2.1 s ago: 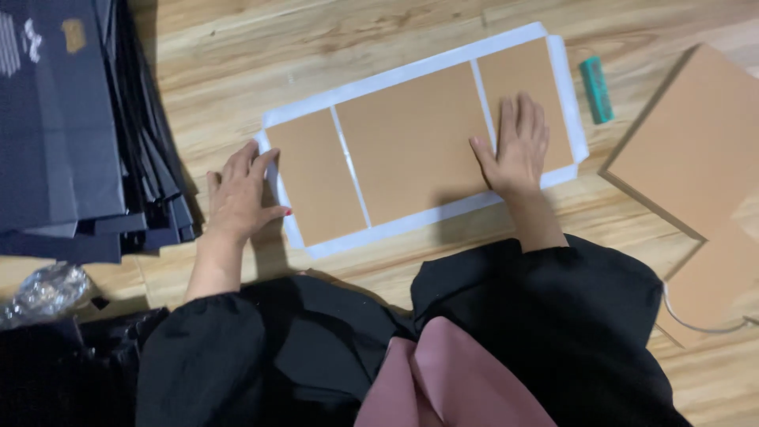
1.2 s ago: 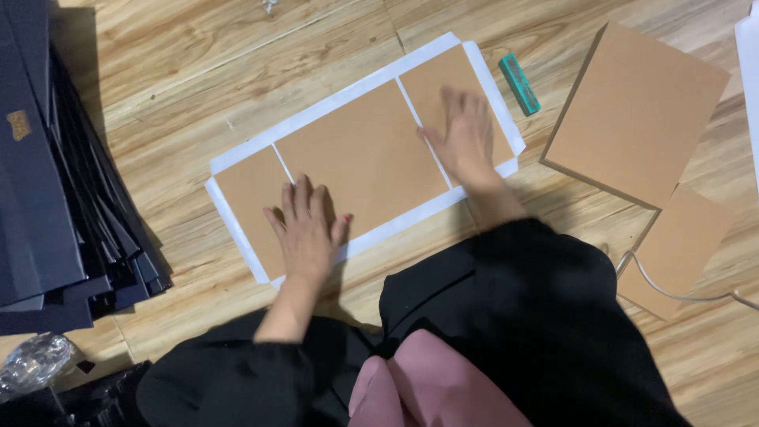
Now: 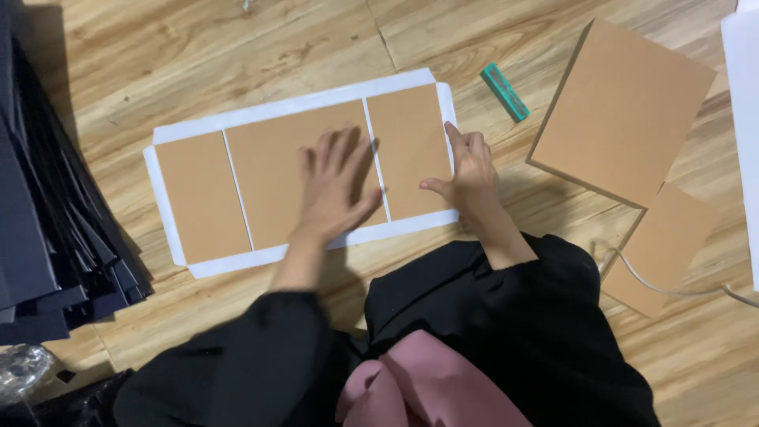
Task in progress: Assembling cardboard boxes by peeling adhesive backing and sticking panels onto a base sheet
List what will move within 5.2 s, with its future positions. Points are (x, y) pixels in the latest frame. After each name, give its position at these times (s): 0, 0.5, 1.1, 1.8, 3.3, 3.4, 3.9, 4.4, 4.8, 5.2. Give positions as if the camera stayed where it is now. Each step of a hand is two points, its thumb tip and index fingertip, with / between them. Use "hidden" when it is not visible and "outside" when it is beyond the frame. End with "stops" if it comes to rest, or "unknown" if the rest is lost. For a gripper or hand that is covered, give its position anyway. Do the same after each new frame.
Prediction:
left hand: (382, 194)/(369, 139) (400, 193)/(383, 141) stops
right hand: (424, 185)/(447, 124) (428, 190)/(443, 123) (428, 189)/(443, 123) (429, 188)/(442, 123) (448, 169)/(453, 161) stops

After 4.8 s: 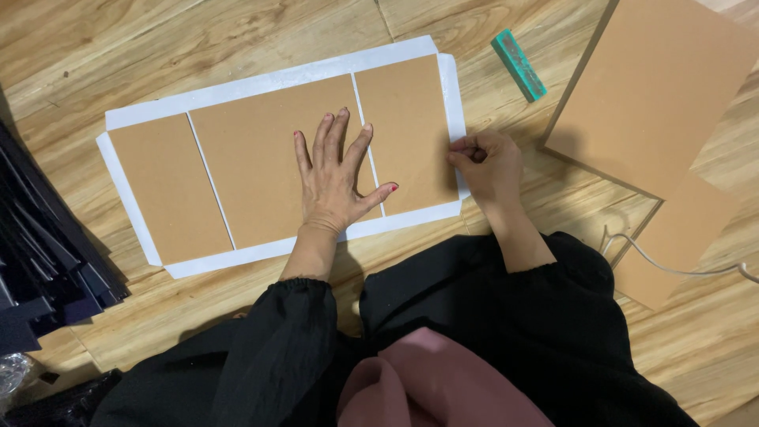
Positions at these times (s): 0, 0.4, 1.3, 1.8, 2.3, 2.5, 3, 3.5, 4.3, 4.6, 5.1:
three-panel cardboard box cover with dark paper wrap: (289, 163) (289, 163) (289, 163) (293, 168) (293, 187) (299, 142) (274, 129) (266, 133) stops
small teal rectangular creasing tool: (519, 65) (519, 65) (519, 65) (519, 65) (519, 65) (519, 65) (519, 65) (519, 65) (500, 72) (373, 151) (380, 254)
left hand: (397, 186)/(370, 131) (397, 186)/(371, 130) (353, 204)/(309, 162) (331, 236)/(283, 204) (324, 215)/(272, 162) (320, 180)/(294, 116) (311, 115)/(368, 85) (321, 156)/(334, 80) (324, 131)/(325, 92) stops
right hand: (450, 158)/(454, 148) (448, 156)/(453, 147) (419, 77)/(434, 35) (394, 104)/(400, 52) (413, 147)/(411, 106) (428, 132)/(435, 102) (378, 223)/(384, 169) (368, 241)/(366, 184) (490, 68)/(505, 54) (369, 165)/(372, 144) (378, 262)/(390, 258)

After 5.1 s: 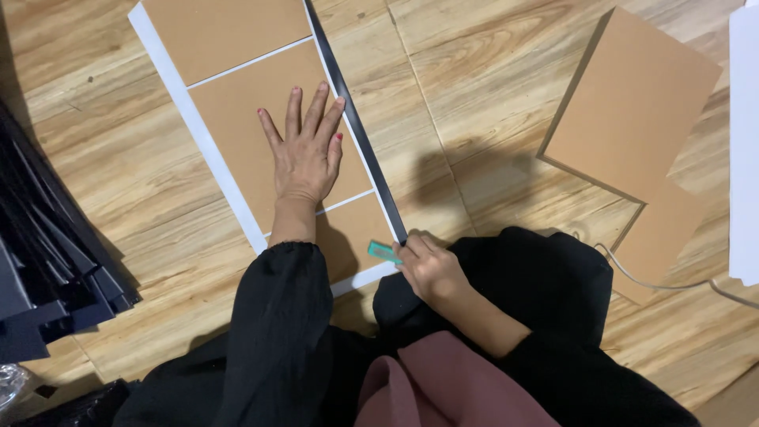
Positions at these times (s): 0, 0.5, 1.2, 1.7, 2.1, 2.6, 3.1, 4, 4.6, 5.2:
three-panel cardboard box cover with dark paper wrap: (285, 138) (285, 138) (285, 138) (285, 138) (285, 138) (285, 138) (285, 138) (292, 147) (361, 57) (285, 167)
small teal rectangular creasing tool: (393, 254) (369, 190) (327, 68) (318, 33) outside outside (348, 120) (491, 175) (514, 153) (514, 153)
left hand: (339, 136)/(344, 100) (334, 136)/(343, 99) (334, 137)/(339, 109) (330, 141)/(336, 102) (330, 140)/(337, 100) (330, 141)/(337, 100) (320, 135)/(314, 99) (370, 199)/(393, 182) (304, 131)/(207, 34) (284, 162)/(282, 79)
right hand: (392, 260)/(402, 258) (375, 205)/(372, 189) (333, 82)/(335, 67) (325, 23)/(333, 23) outside (308, 1)/outside (349, 120)/(353, 102) (475, 188)/(505, 179) (525, 188)/(459, 173) (391, 229)/(396, 186)

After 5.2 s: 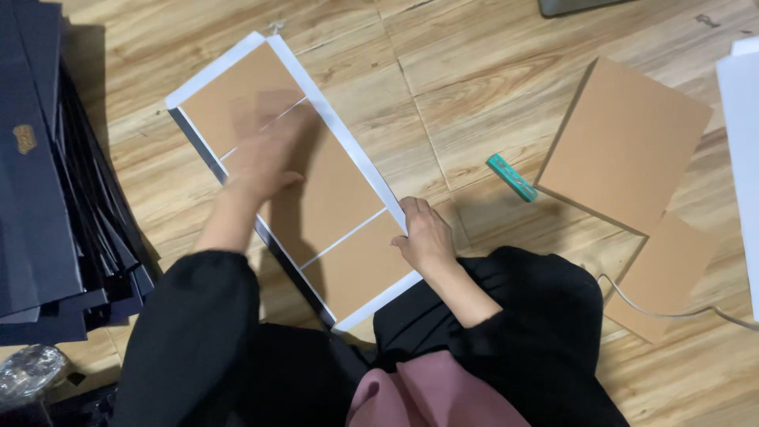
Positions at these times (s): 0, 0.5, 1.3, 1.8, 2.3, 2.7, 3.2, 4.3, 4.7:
small teal rectangular creasing tool: (512, 178) (512, 178) (391, 209) (399, 232) (371, 200) (317, 130) (290, 61) (340, 137) (419, 265)
left hand: (303, 178)/(305, 108) (336, 211)/(348, 148) (335, 184)/(340, 153) (334, 183)/(339, 152) (331, 184)/(338, 151) (333, 185)/(339, 156) (332, 189)/(336, 152) (325, 180)/(316, 143) (330, 181)/(319, 145)
right hand: (395, 245)/(401, 206) (395, 254)/(381, 209) (385, 216)/(386, 198) (394, 240)/(401, 228) (366, 200)/(375, 191) (313, 134)/(311, 118) (282, 77)/(294, 77) (334, 146)/(339, 133) (413, 263)/(422, 260)

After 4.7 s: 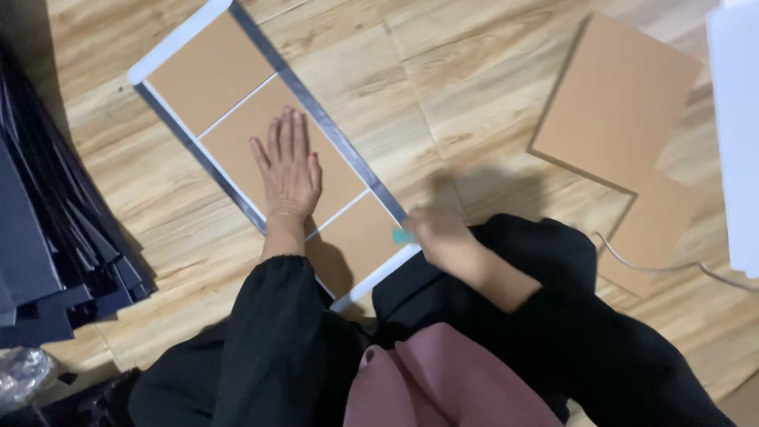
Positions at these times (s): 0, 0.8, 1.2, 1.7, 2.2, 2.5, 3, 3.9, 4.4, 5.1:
three-panel cardboard box cover with dark paper wrap: (285, 163) (285, 126) (273, 192) (275, 187) (275, 187) (275, 187) (275, 187) (275, 187) (277, 192) (228, 104)
small teal rectangular creasing tool: (410, 236) (480, 185) (490, 154) (502, 140) (434, 117) (412, 118) (431, 224) (417, 204) (505, 178) (527, 172)
left hand: (314, 154)/(299, 115) (252, 182)/(231, 179) (202, 149)/(203, 116) (414, 163)/(435, 159) (383, 199)/(421, 166) (385, 197)/(413, 161) (388, 197)/(418, 167) (379, 182)/(406, 147) (411, 182)/(429, 170) outside
right hand: (404, 234)/(413, 230) (419, 223)/(418, 200) (497, 172)/(495, 155) (506, 148)/(513, 135) (429, 126)/(433, 104) (413, 136)/(413, 118) (433, 233)/(430, 217) (423, 209)/(419, 199) (487, 184)/(516, 168) (569, 150)/(472, 136)

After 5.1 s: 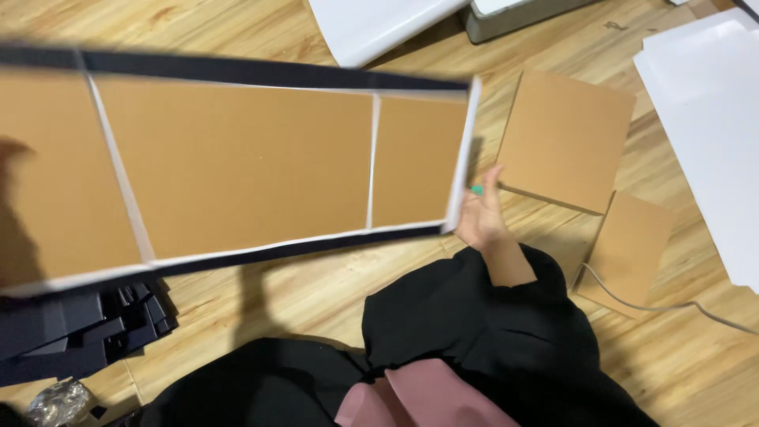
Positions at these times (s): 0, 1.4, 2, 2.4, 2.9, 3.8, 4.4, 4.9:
three-panel cardboard box cover with dark paper wrap: (243, 166) (298, 230) (298, 230) (298, 230) (298, 230) (309, 233) (38, 189) (35, 199)
small teal rectangular creasing tool: (478, 192) (427, 191) (384, 139) (412, 213) (410, 199) (474, 213) (475, 214) (469, 216)
left hand: (5, 173)/(22, 157) (399, 211)/(394, 173) (398, 210)/(393, 171) (382, 199)/(383, 168) (378, 193)/(373, 157) (283, 257)/(249, 208) (31, 195)/(21, 188) (186, 126)/(170, 127)
right hand: (503, 169)/(430, 168) (435, 198)/(460, 196) (380, 145)/(385, 134) (413, 220)/(414, 211) (414, 210)/(421, 196) (460, 210)/(486, 192) (464, 190)/(479, 176) (448, 184)/(468, 171)

